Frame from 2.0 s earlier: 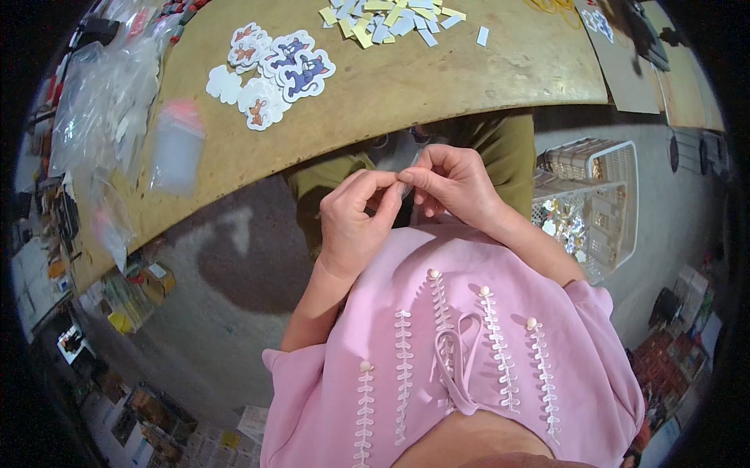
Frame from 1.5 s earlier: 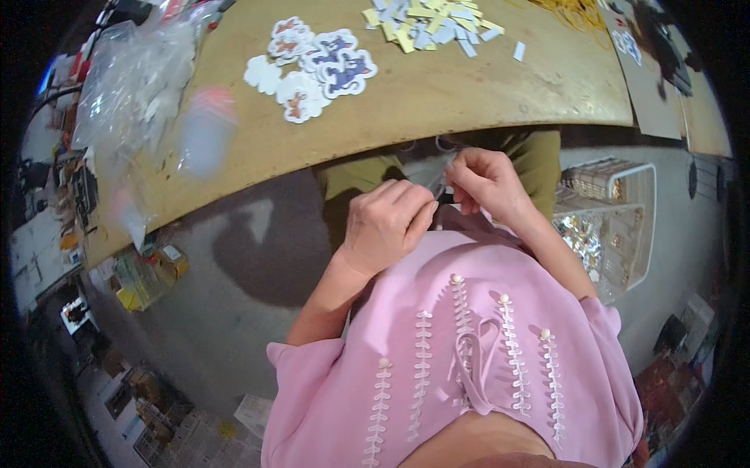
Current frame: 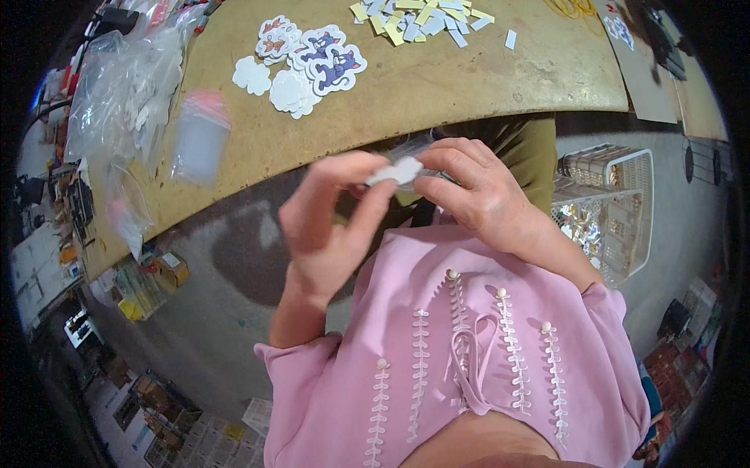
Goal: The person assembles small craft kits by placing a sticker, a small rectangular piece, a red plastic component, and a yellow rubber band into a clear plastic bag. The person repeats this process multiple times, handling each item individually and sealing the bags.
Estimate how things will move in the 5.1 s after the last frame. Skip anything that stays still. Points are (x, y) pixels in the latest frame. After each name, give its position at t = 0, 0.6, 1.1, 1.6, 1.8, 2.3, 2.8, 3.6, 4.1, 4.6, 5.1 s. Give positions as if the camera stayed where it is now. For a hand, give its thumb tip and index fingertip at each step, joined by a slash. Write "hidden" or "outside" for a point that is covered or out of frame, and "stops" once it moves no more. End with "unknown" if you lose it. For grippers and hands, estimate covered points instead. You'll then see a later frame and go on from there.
clear zip bag: (410, 154) (411, 162) (420, 184) (419, 184) (420, 183) (419, 180) (421, 179) (428, 186) (434, 185) (427, 179) (435, 172)
purple cat sticker: (336, 69) (336, 69) (341, 68) (331, 80) (335, 78) (297, 59) (412, 161) hidden hidden hidden hidden
left hand: (386, 181)/(375, 164) (400, 210)/(410, 188) (342, 91)/(326, 60) (340, 88)/(332, 72) (340, 87)/(330, 73) (300, 61)/(292, 55) (389, 170)/(391, 160) (409, 193)/(414, 187) (417, 201)/(415, 182) (241, 38)/(227, 26) (200, 32)/(185, 30)
right hand: (436, 204)/(426, 184) (434, 216)/(430, 194) (445, 209)/(435, 190) (444, 208)/(435, 191) (444, 208)/(438, 192) (445, 207)/(433, 189) (446, 207)/(438, 184) (437, 216)/(433, 199) (448, 208)/(443, 190) (455, 201)/(446, 184) (456, 198)/(450, 183)

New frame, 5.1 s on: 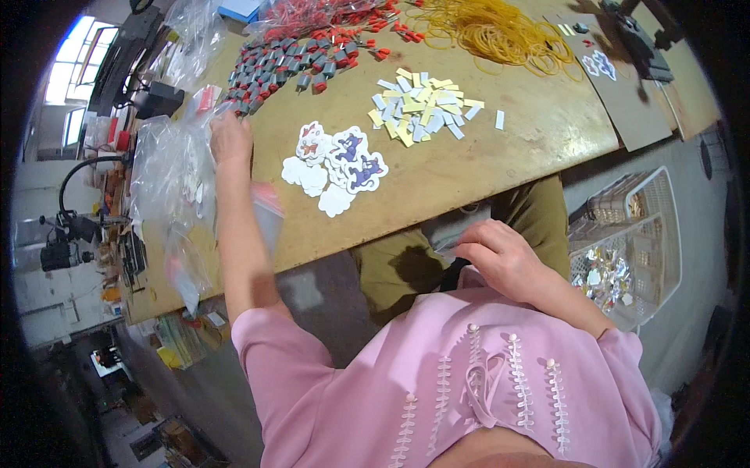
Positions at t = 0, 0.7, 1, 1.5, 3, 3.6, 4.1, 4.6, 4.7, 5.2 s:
clear zip bag: (452, 246) (458, 237) (463, 248) (482, 237) (496, 227) (501, 221) (491, 229) (484, 232) stops
red and grey component: hidden (384, 186) (455, 247) hidden hidden hidden hidden hidden hidden hidden
yellow rubber bands: hidden hidden hidden hidden hidden (486, 36) (506, 90) (497, 147) (495, 153) (457, 177)
left hand: (246, 120)/(232, 117) (356, 175)/(349, 159) (445, 256)/(450, 238) (454, 231)/(461, 221) (485, 125)/(486, 118) (488, 25)/(481, 25) (486, 77)/(494, 80) (480, 130)/(490, 138) (481, 138)/(489, 144) (446, 181)/(449, 172)
right hand: (472, 265)/(465, 254) (477, 266)/(477, 252) (466, 272)/(465, 255) (477, 262)/(473, 248) (510, 254)/(510, 239) (507, 256)/(513, 236) (496, 270)/(504, 243) (491, 268)/(495, 248) (492, 265)/(494, 247) (494, 254)/(492, 244)

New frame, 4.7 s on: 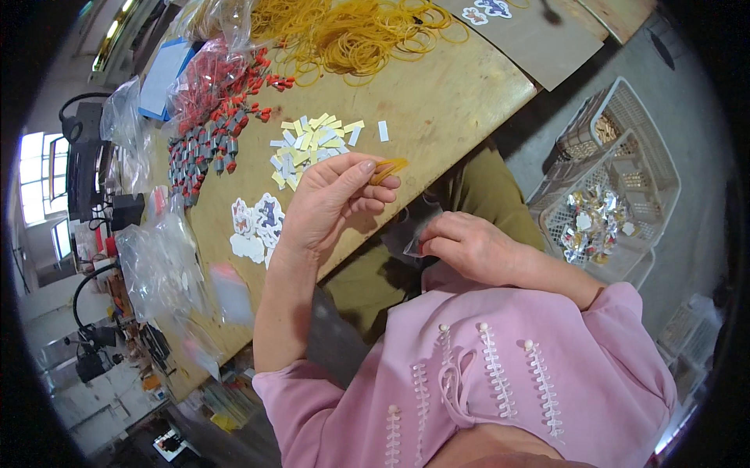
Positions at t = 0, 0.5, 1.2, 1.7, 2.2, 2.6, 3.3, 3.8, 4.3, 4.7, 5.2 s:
clear zip bag: (420, 240) (413, 245) (405, 262) (402, 289) (397, 282) (388, 260) (395, 265) (391, 257) (392, 266) (406, 257) (399, 261)
brown mouse sticker: hidden hidden hidden hidden hidden hidden hidden hidden hidden (423, 261) (383, 246)
yellow rubber bands: (389, 168) (363, 206) (405, 248) (403, 285) (396, 273) (388, 260) (394, 268) (389, 267) (399, 263) (406, 260) (406, 273)
left hand: (367, 163)/(383, 161) (354, 215)/(352, 206) (383, 258)/(383, 245) (389, 304)/(386, 295) (396, 300)/(390, 285) (386, 272)/(372, 250) (378, 258)/(377, 256) (375, 263)/(372, 263) (392, 255)/(385, 256) (375, 268)/(380, 270) (399, 260)/(393, 236)
right hand: (441, 268)/(434, 253) (436, 259)/(429, 251) (411, 270)/(396, 257) (419, 298)/(400, 297) (413, 291)/(400, 282) (408, 265)/(400, 262) (401, 262)/(397, 258) (404, 244)/(400, 237) (402, 246)/(398, 243) (409, 222)/(405, 225) (429, 265)/(415, 255)

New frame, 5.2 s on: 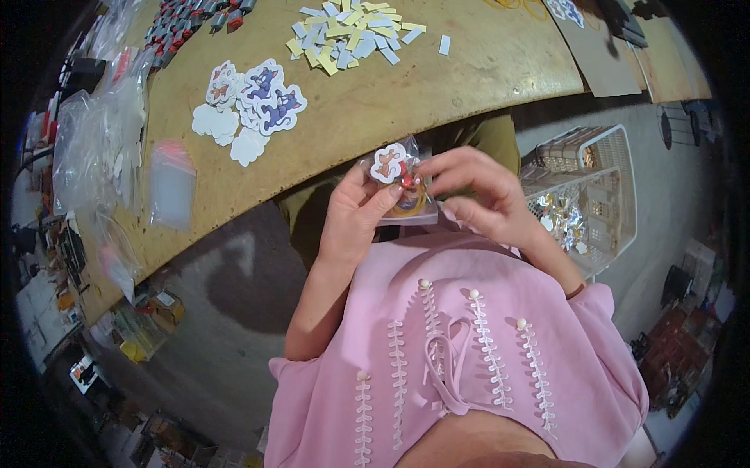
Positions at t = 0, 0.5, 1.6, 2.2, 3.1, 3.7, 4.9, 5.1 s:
clear zip bag: (402, 187) (410, 198) (488, 195) hidden hidden hidden hidden hidden
brown mouse sticker: (389, 164) (408, 172) hidden hidden hidden hidden hidden hidden
red and grey component: (407, 178) (424, 189) hidden hidden hidden hidden hidden hidden
clear zip bag: hidden hidden (168, 183) (167, 181) (309, 191) (375, 164) (392, 218) (385, 219)
left hand: (398, 187)/(396, 159) (384, 176)/(401, 182) (366, 189)/(364, 186) (189, 185)/(181, 179) (339, 229)/(330, 229) (400, 193)/(384, 191) (386, 234)/(382, 230) (325, 175)/(317, 143)
right hand: (444, 199)/(433, 183) (417, 155)/(415, 174) (487, 151)/(483, 150) (550, 175)/(548, 176) (358, 173)/(373, 185) (390, 170)/(406, 176) (415, 229)/(403, 212) (419, 225)/(403, 215)

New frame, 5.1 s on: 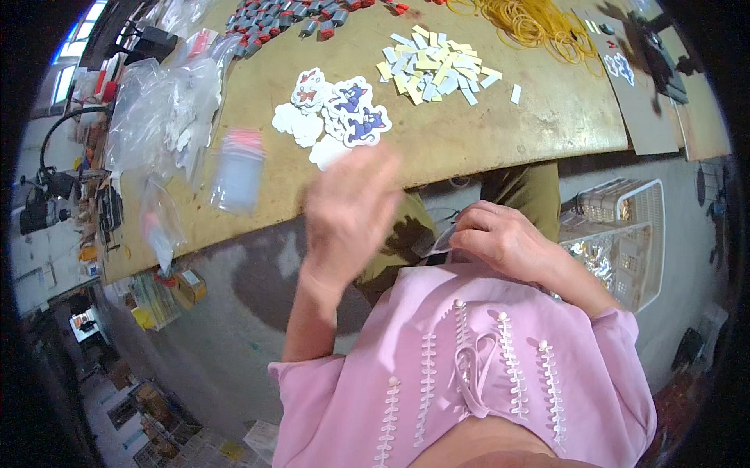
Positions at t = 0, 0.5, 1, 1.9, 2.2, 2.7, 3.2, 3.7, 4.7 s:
clear zip bag: (441, 242) (441, 234) (444, 226) (450, 223) (453, 221) (453, 219) (439, 233) (437, 229) (429, 221)
purple cat sticker: (368, 125) (405, 166) (404, 151) (434, 215) (445, 218) (448, 220) hidden hidden hidden
brown mouse sticker: hidden hidden hidden hidden hidden hidden (305, 127) (293, 150) (397, 203)
left hand: (394, 193)/(393, 164) (400, 193)/(394, 161) (385, 174)/(385, 163) (415, 223)/(419, 212) (420, 230)/(428, 219) (424, 232)/(431, 221) (414, 238)/(425, 228) (329, 174)/(320, 161) (386, 232)/(389, 198)
right hand: (467, 253)/(456, 241) (461, 251)/(453, 240) (464, 248)/(454, 234) (463, 238)/(449, 225) (459, 243)/(443, 230) (460, 244)/(444, 230) (453, 252)/(440, 240) (457, 246)/(447, 236) (448, 247)/(448, 233)

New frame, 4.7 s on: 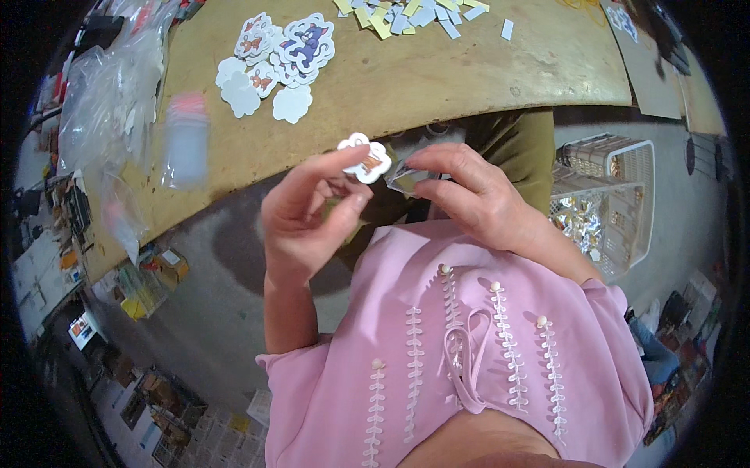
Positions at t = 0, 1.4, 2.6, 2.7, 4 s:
clear zip bag: (405, 177) (424, 178) (464, 149) (461, 150) (466, 135)
small yellow rectangular strip: (477, 5) (477, 5) (472, 138) (470, 141) hidden
left hand: (354, 193)/(354, 152) (433, 93)/(444, 73) (445, 145)/(445, 131) (442, 147)/(443, 132) outside
right hand: (430, 206)/(429, 189) (445, 210)/(439, 189) (471, 172)/(473, 157) (468, 173)/(471, 158) (492, 159)/(491, 149)

